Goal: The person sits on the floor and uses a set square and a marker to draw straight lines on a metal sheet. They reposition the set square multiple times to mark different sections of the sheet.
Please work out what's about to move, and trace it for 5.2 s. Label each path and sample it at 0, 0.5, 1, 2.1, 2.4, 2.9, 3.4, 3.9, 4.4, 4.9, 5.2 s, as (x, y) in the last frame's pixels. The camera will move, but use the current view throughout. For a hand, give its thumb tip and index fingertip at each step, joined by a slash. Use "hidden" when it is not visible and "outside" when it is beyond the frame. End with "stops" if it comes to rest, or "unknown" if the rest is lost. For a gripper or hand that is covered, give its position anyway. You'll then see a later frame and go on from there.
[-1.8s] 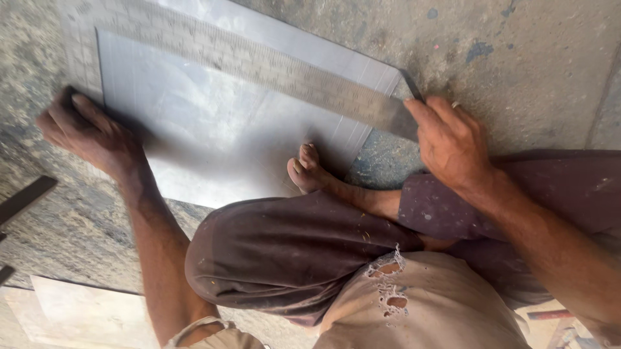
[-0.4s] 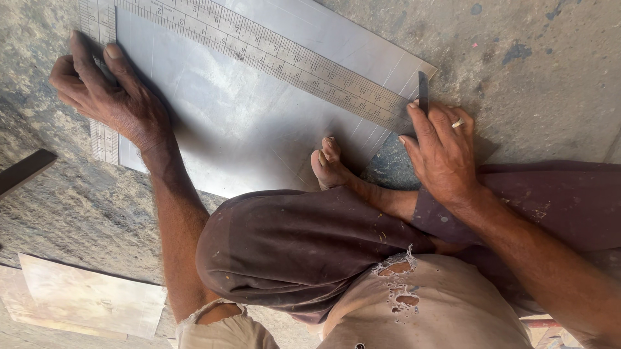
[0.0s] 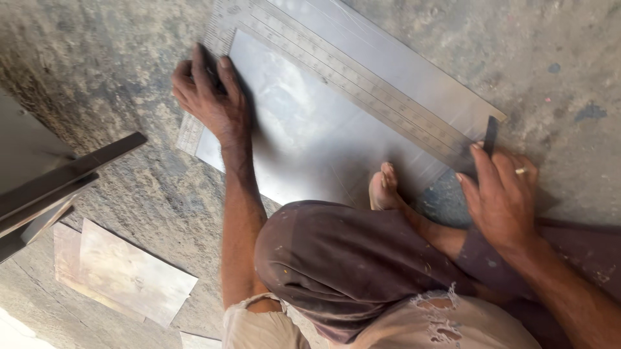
steel L-shaped set square: (335, 70) (335, 63) (340, 55) (341, 55) (350, 71) (367, 90) (371, 91) (371, 92) (335, 62) (340, 52) (335, 48)
small flat black marker: (490, 136) (499, 131) (510, 124) (515, 123) (506, 130) (499, 131) (503, 127) (503, 126) (505, 123) (513, 119) (516, 116)
left hand: (223, 60)/(197, 45) (231, 58)/(207, 46) (236, 52)/(211, 40) (236, 47)/(210, 36) (230, 59)/(209, 42) (212, 64)/(219, 80) (212, 63)/(221, 83) (213, 64)/(219, 82) (230, 52)/(205, 39) (238, 49)/(213, 38) (238, 47)/(212, 35)
right hand: (459, 179)/(472, 147) (466, 175)/(483, 146) (472, 170)/(491, 137) (474, 168)/(494, 136) (469, 173)/(485, 142) (464, 178)/(481, 146) (463, 176)/(482, 142) (463, 174)/(483, 141) (465, 170)/(486, 136) (471, 166)/(493, 133) (473, 164)/(495, 131)

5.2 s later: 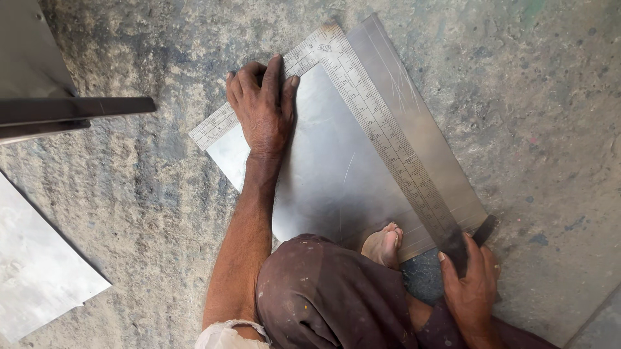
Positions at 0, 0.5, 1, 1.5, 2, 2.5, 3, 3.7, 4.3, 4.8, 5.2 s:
steel L-shaped set square: (376, 120) (374, 117) (373, 118) (376, 119) (372, 112) (373, 116) (390, 129) (377, 109) (368, 104) (388, 138) (389, 140)
small flat black marker: (484, 230) (484, 229) (484, 229) (483, 229) (484, 226) (528, 220) (534, 219) (369, 41) (357, 34) (469, 236) (513, 286)
left hand: (296, 80)/(278, 59) (297, 80)/(278, 58) (298, 81)/(280, 57) (299, 82)/(275, 55) (397, 189)/(407, 162) (403, 170)/(406, 136) (415, 183)/(376, 110) (414, 184)/(381, 112) (413, 184)/(384, 112) (410, 186)/(376, 115) (407, 183)/(371, 111)
right hand: (441, 256)/(465, 235) (441, 257)/(467, 235) (441, 256)/(466, 235) (442, 256)/(466, 234) (452, 250)/(468, 231) (520, 238)/(527, 221) (518, 232)/(517, 224) (383, 77)/(381, 35) (371, 72)/(365, 29) (490, 266)/(474, 233) (509, 309)/(529, 286)

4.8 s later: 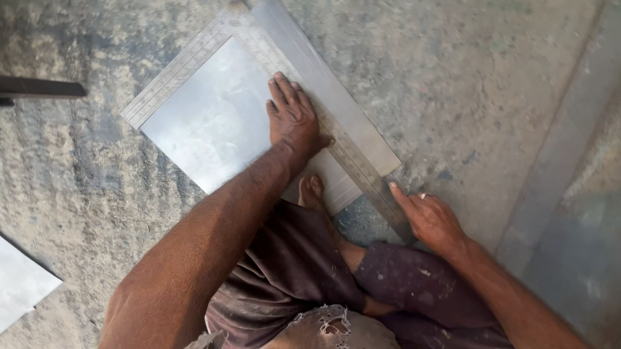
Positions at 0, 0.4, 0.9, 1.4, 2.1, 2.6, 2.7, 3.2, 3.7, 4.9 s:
steel L-shaped set square: (296, 94) (298, 97) (313, 130) (313, 130) (313, 130) (313, 130) (313, 130) (358, 67) (351, 74) (257, 145)
small flat black marker: (390, 182) (424, 213) (431, 231) (463, 234) outside (464, 310) (458, 303) (474, 185) (481, 139) (438, 121)
scribed metal sheet: (262, 116) (262, 116) (262, 116) (262, 116) (274, 130) (312, 113) (325, 100) (327, 89) stops
left hand: (333, 144)/(294, 83) (330, 142)/(288, 80) (341, 175)/(327, 154) (352, 231)/(330, 191) (244, 198)/(211, 191) (276, 185)/(257, 166) (285, 178)/(271, 157) (241, 90)/(216, 68) (209, 94)/(193, 76) (213, 106)/(204, 84)
right hand: (412, 206)/(392, 177) (423, 234)/(436, 212) (430, 247)/(434, 233) (453, 250)/(459, 239) outside (456, 323)/(454, 309) (451, 314)/(449, 300) (451, 200)/(458, 181) (443, 163)/(466, 141) (412, 121)/(424, 108)

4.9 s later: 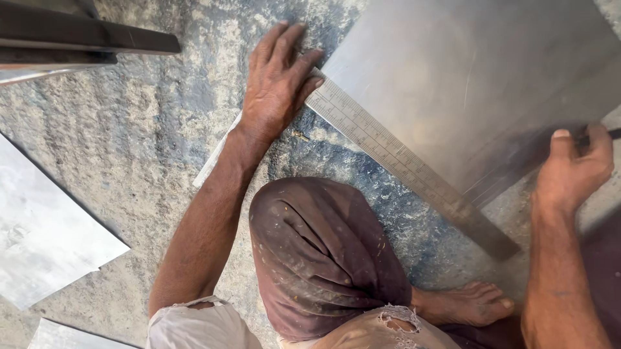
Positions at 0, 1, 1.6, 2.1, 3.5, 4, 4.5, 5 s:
steel L-shaped set square: (374, 138) (369, 132) (363, 138) (350, 130) (349, 141) (346, 139) (354, 143) (350, 138)
small flat black marker: (597, 138) (593, 188) (505, 206) (512, 217) (482, 213) (478, 212) (482, 212) (485, 213)
left hand: (320, 82)/(317, 53) outside (297, 120)/(295, 73) (287, 121)/(290, 74) (273, 119)/(272, 71) (268, 117)/(267, 69) (272, 112)/(266, 64) (281, 117)/(275, 67)
right hand: (558, 131)/(577, 117) (554, 186)/(577, 174) (466, 223)/(487, 202) (471, 229)/(491, 210) (447, 229)/(468, 209) (445, 226)/(464, 208) (452, 225)/(467, 209) (453, 226)/(468, 210)

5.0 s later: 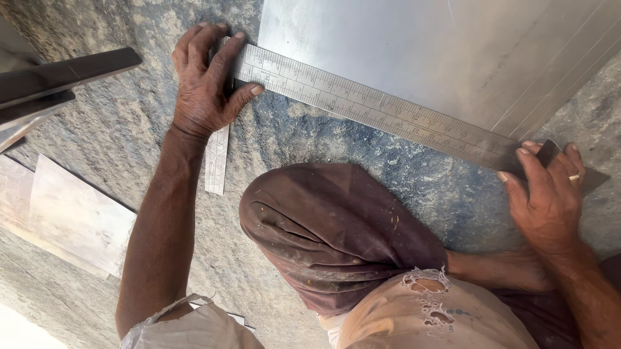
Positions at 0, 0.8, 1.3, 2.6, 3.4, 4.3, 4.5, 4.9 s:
steel L-shaped set square: (344, 99) (341, 100) (339, 101) (348, 95) (339, 71) (347, 82) (346, 81) (343, 90)
small flat black marker: (547, 153) (544, 153) (533, 155) (573, 136) (315, 13) (425, 81) (531, 122) (566, 131)
left hand: (266, 94)/(243, 40) (262, 94)/(238, 41) (253, 98)/(228, 51) (374, 114)/(306, 78) (418, 97)/(337, 63) (412, 98)/(335, 69) (412, 99)/(329, 71) (356, 96)/(304, 74)
right hand: (503, 174)/(521, 153) (500, 175)/(519, 155) (493, 178)/(512, 154) (552, 160)/(569, 133) (351, 36)/(325, 0) (489, 95)/(432, 76) (584, 145)/(531, 119) (575, 157)/(590, 120)

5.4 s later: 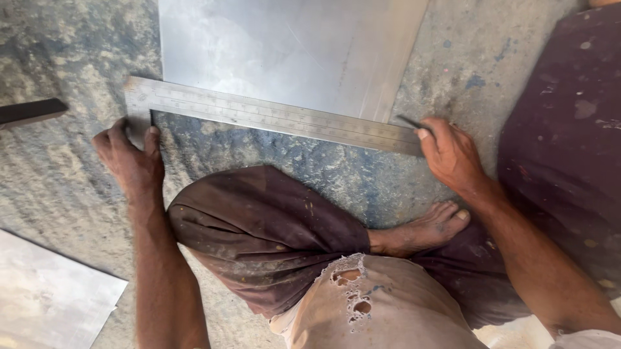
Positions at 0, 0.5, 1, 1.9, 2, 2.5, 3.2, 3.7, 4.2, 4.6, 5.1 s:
steel L-shaped set square: (247, 111) (248, 123) (242, 128) stops
small flat black marker: (412, 123) (402, 130) (392, 138) (387, 137) (387, 136) (387, 135) (391, 134) (391, 134) (386, 136) stops
left hand: (157, 131)/(126, 121) (155, 140)/(131, 130) (154, 139)/(128, 131) (152, 140)/(122, 133) (152, 141)/(122, 132) (151, 140)/(123, 132) (155, 140)/(128, 132) (155, 140)/(128, 132) (152, 141)/(125, 134) stops
right hand: (423, 133)/(422, 118) (391, 168)/(396, 140) (384, 173)/(385, 146) (381, 170)/(381, 146) (381, 170)/(381, 146) (382, 169)/(381, 146) (385, 168)/(382, 143) (386, 167)/(382, 143) (381, 168)/(381, 145) stops

